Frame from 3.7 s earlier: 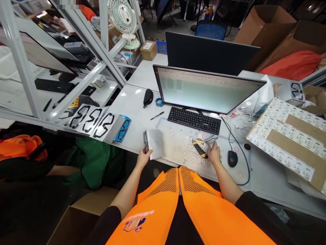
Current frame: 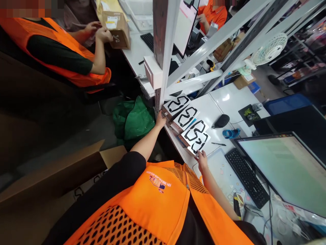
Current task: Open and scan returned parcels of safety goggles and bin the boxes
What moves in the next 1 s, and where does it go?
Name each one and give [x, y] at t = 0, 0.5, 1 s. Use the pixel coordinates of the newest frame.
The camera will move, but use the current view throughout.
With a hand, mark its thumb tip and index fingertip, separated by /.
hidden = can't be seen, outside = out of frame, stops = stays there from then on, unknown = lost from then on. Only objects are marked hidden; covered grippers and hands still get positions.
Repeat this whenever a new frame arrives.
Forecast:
left hand: [166, 116]/[162, 109] [166, 104]/[168, 109] unknown
right hand: [198, 150]/[201, 148] [187, 147]/[204, 142] [189, 146]/[200, 139]

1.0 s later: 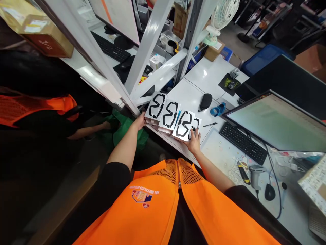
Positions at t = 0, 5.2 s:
row of goggles boxes: [170, 116] [99, 244]

